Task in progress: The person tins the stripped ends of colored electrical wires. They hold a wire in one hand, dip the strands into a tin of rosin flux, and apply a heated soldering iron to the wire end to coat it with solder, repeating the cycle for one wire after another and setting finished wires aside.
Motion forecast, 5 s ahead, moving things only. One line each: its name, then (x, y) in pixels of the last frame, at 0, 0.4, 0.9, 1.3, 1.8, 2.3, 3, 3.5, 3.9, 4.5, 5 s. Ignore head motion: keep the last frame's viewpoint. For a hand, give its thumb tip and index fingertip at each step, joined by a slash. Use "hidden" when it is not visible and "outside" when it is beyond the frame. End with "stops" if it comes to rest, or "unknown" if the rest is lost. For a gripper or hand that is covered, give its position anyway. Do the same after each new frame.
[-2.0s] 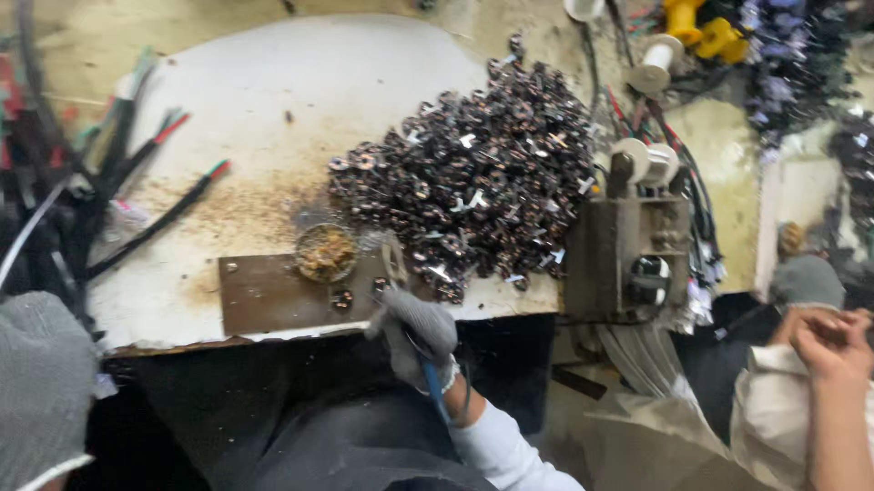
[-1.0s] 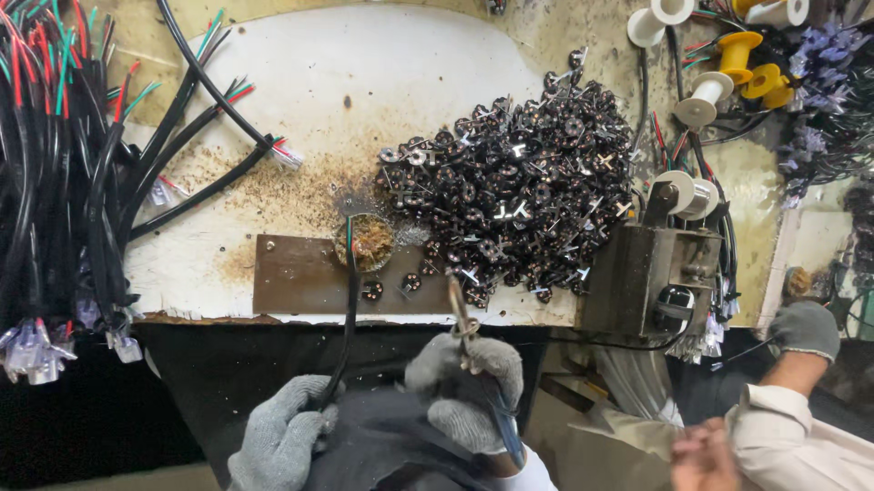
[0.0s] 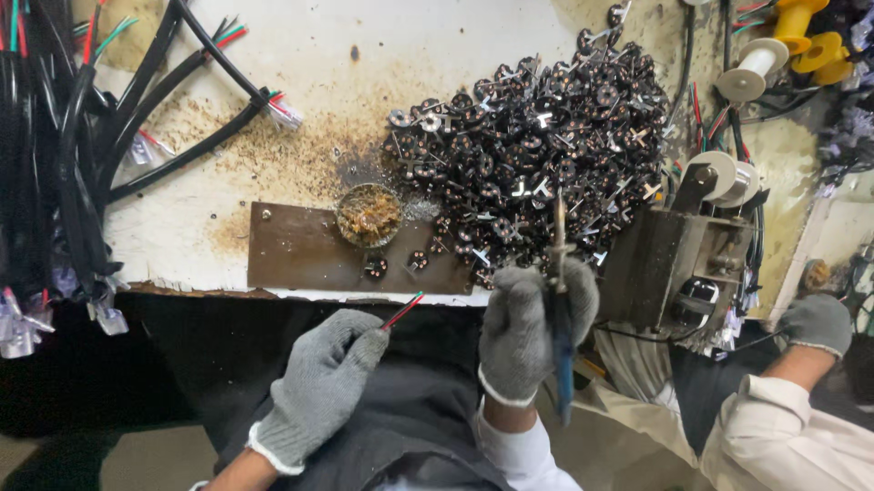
blue-handled soldering iron: (561, 307) (467, 311) (472, 308) (468, 317) (474, 317) (478, 324) (478, 325) (478, 323) (469, 312) (428, 305) (416, 305)
black cable with colored wire ends: (382, 327) (403, 315) (404, 326) (405, 346) (406, 345) (409, 336) (402, 343) (399, 344) (404, 348) (341, 266) (341, 278)
left hand: (384, 337)/(384, 333) (393, 329)/(389, 315) (390, 330)/(392, 339) (392, 339)/(391, 342) (396, 351)/(388, 329) (399, 352)/(392, 326) (399, 349)/(393, 337) (389, 347)/(385, 335) (400, 349)/(397, 336) (347, 257)/(342, 256) (347, 266)/(341, 264)
right hand: (500, 310)/(530, 287) (426, 330)/(460, 276) (421, 334)/(454, 275) (410, 344)/(454, 287) (430, 334)/(466, 281) (427, 338)/(465, 289) (422, 336)/(464, 284) (428, 326)/(469, 275) (421, 316)/(453, 269) (396, 291)/(403, 287) (387, 295)/(400, 287)

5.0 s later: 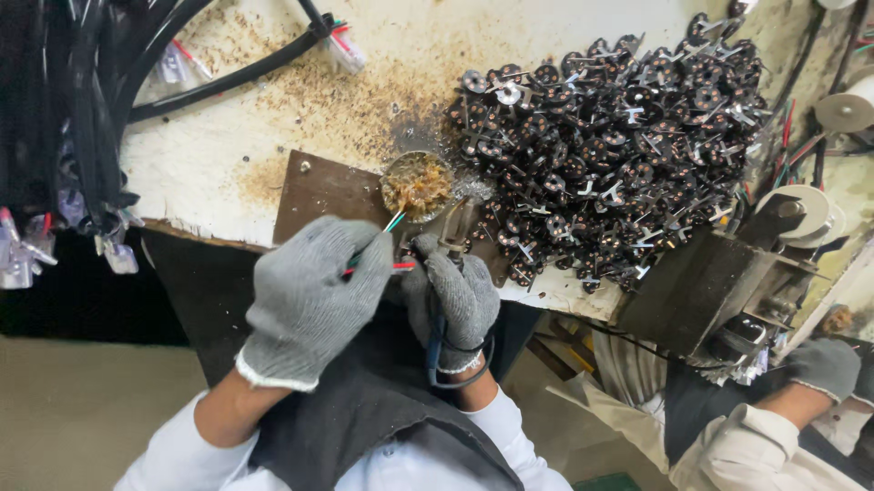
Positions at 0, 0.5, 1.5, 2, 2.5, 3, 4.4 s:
blue-handled soldering iron: (444, 286) (499, 335) (484, 346) (511, 333) (474, 350) (468, 343) (503, 320)
black cable with colored wire ends: (376, 248) (385, 276) (385, 277) (383, 283) (386, 286) (383, 284) (384, 275)
left hand: (383, 236)/(377, 233) (397, 273)/(390, 261) (403, 275)/(391, 266) (402, 278)/(388, 270) (400, 283)/(389, 274) (401, 282)/(388, 270) (400, 269)/(385, 263)
right hand: (414, 269)/(430, 264) (450, 296)/(454, 293) (444, 337)/(448, 315) (463, 323)/(472, 307) (450, 340)/(459, 315) (440, 343)/(450, 310) (462, 309)/(457, 290)

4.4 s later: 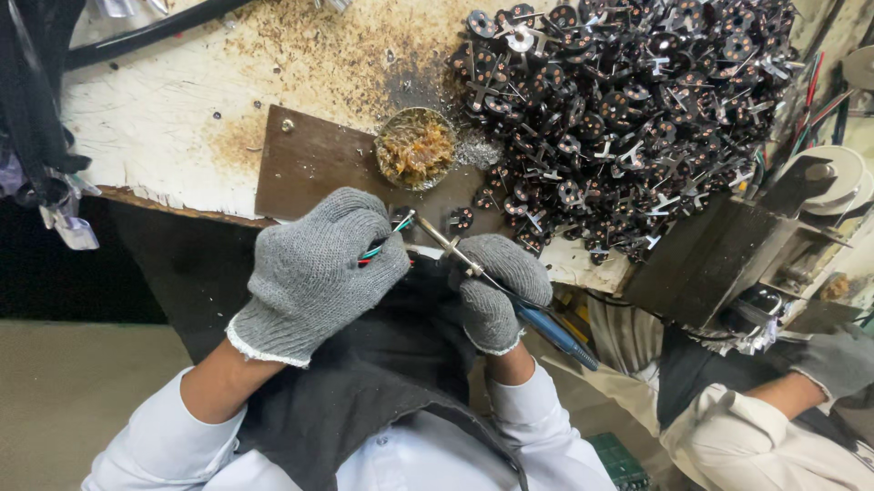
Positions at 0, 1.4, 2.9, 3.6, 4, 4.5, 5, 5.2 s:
blue-handled soldering iron: (505, 293) (484, 286) (523, 276) (479, 296) (427, 280) (442, 279) (453, 280) (453, 280)
black cable with colored wire ends: (380, 248) (383, 255) (405, 233) (390, 244) (380, 224) (371, 225) (378, 235) (381, 237)
small round black connector: (402, 218) (407, 235) (409, 220) (404, 241) (395, 240) (395, 229) stops
left hand: (398, 242)/(381, 235) (393, 261)/(378, 248) (402, 252)/(394, 244) (395, 242)/(386, 241) (380, 237)/(380, 239) (379, 224)/(368, 230) (381, 245)/(368, 244) (386, 251)/(365, 252)
right hand: (463, 283)/(457, 263) (466, 271)/(440, 253) (479, 269)/(534, 257) (456, 253)/(446, 234) (397, 260)/(420, 254) (389, 261)/(420, 240) (399, 250)/(423, 234) (401, 251)/(424, 240)

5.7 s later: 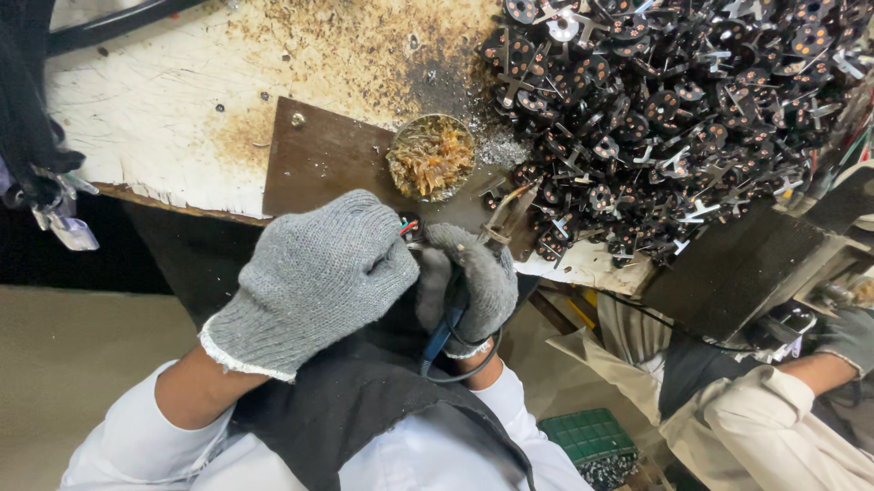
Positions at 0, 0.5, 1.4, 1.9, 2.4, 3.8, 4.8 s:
blue-handled soldering iron: (471, 280) (487, 322) (535, 293) (479, 322) (483, 320) (531, 299) (499, 234)
black cable with colored wire ends: (400, 233) (404, 237) (404, 232) (406, 231) (390, 244) (360, 236) (349, 211)
small round black connector: (408, 226) (407, 231) (408, 226) (409, 226) (400, 230) (378, 215) (372, 196)
left hand: (406, 257)/(383, 251) (408, 266)/(388, 257) (407, 259)/(384, 251) (411, 269)/(392, 252) (401, 261)/(375, 259) (372, 235)/(352, 242) (365, 206)/(336, 215)
right hand: (450, 258)/(462, 245) (449, 313)/(459, 287) (460, 287)/(465, 285) (449, 315)/(464, 287) (444, 313)/(448, 287) (492, 235)/(519, 223) (504, 217)/(499, 233)

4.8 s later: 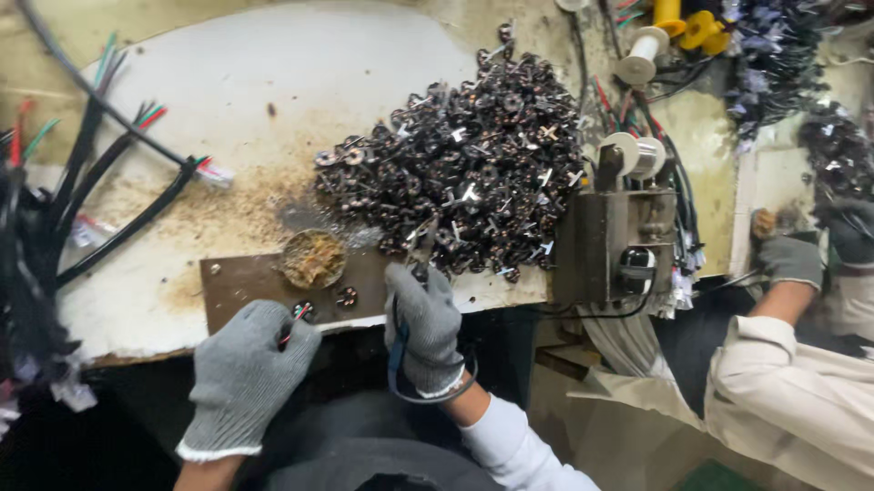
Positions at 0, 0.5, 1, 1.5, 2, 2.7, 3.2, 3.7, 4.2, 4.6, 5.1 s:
blue-handled soldering iron: (407, 300) (407, 321) (397, 305) (458, 347) (450, 338) (423, 346) (419, 338) (429, 335) (438, 331) (418, 326) (417, 327)
black cable with colored wire ends: (289, 330) (236, 400) hidden hidden hidden hidden hidden hidden hidden hidden hidden
black cable with colored wire ends: (112, 109) (112, 109) (112, 109) (112, 109) (62, 39) (342, 371) (339, 361) (346, 368) (340, 369) (346, 372) (259, 325)
small round black connector: (303, 312) (276, 352) hidden hidden hidden hidden hidden hidden hidden hidden hidden
left hand: (300, 322)/(280, 337) (273, 375)/(239, 365) unknown
right hand: (405, 286)/(407, 299) (379, 311)/(372, 290) (381, 294)/(376, 275) (419, 303)/(426, 289) (404, 313)/(412, 297) (393, 351)/(412, 324) (387, 351)/(419, 294) (378, 363)/(401, 307) (384, 373)/(417, 316) (372, 363)/(399, 296) (388, 315)/(409, 287)

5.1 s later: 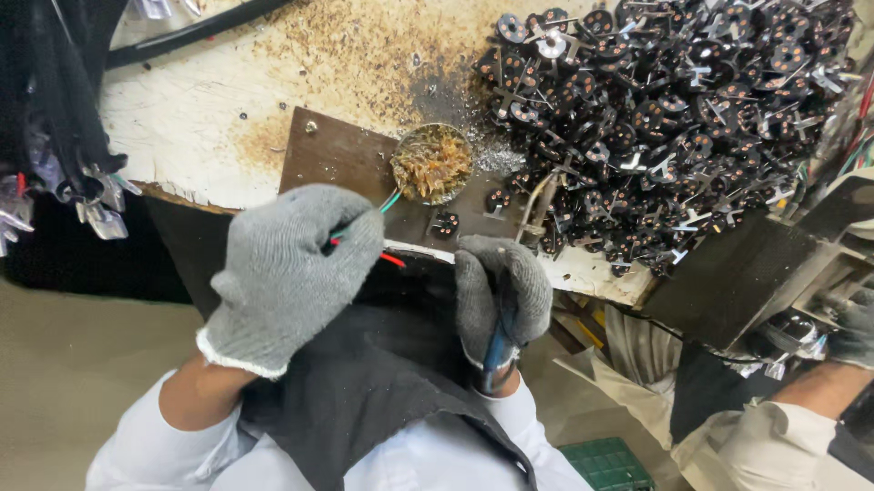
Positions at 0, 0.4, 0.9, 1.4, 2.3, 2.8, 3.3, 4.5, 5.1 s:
blue-handled soldering iron: (511, 286) (500, 272) (474, 277) (467, 276) (520, 330) (487, 337) (480, 335) (491, 328) (502, 329)
black cable with colored wire ends: (358, 229) (384, 242) (381, 214) (377, 217) (383, 260) (392, 263) stops
small round black connector: (444, 224) (444, 224) (430, 230) (423, 233) (415, 238) stops
left hand: (374, 218)/(368, 213) (401, 226)/(387, 220) (396, 203)/(381, 210) (394, 215)/(380, 209) (402, 263)/(392, 246) (411, 277)/(395, 254) stops
right hand: (476, 253)/(530, 243) (455, 242)/(469, 239) (439, 246)/(445, 239) (428, 249)/(440, 244) (465, 299)/(469, 280) (464, 333)/(465, 311) (454, 329)/(461, 299) (456, 320)/(464, 293) (458, 315)/(459, 294)

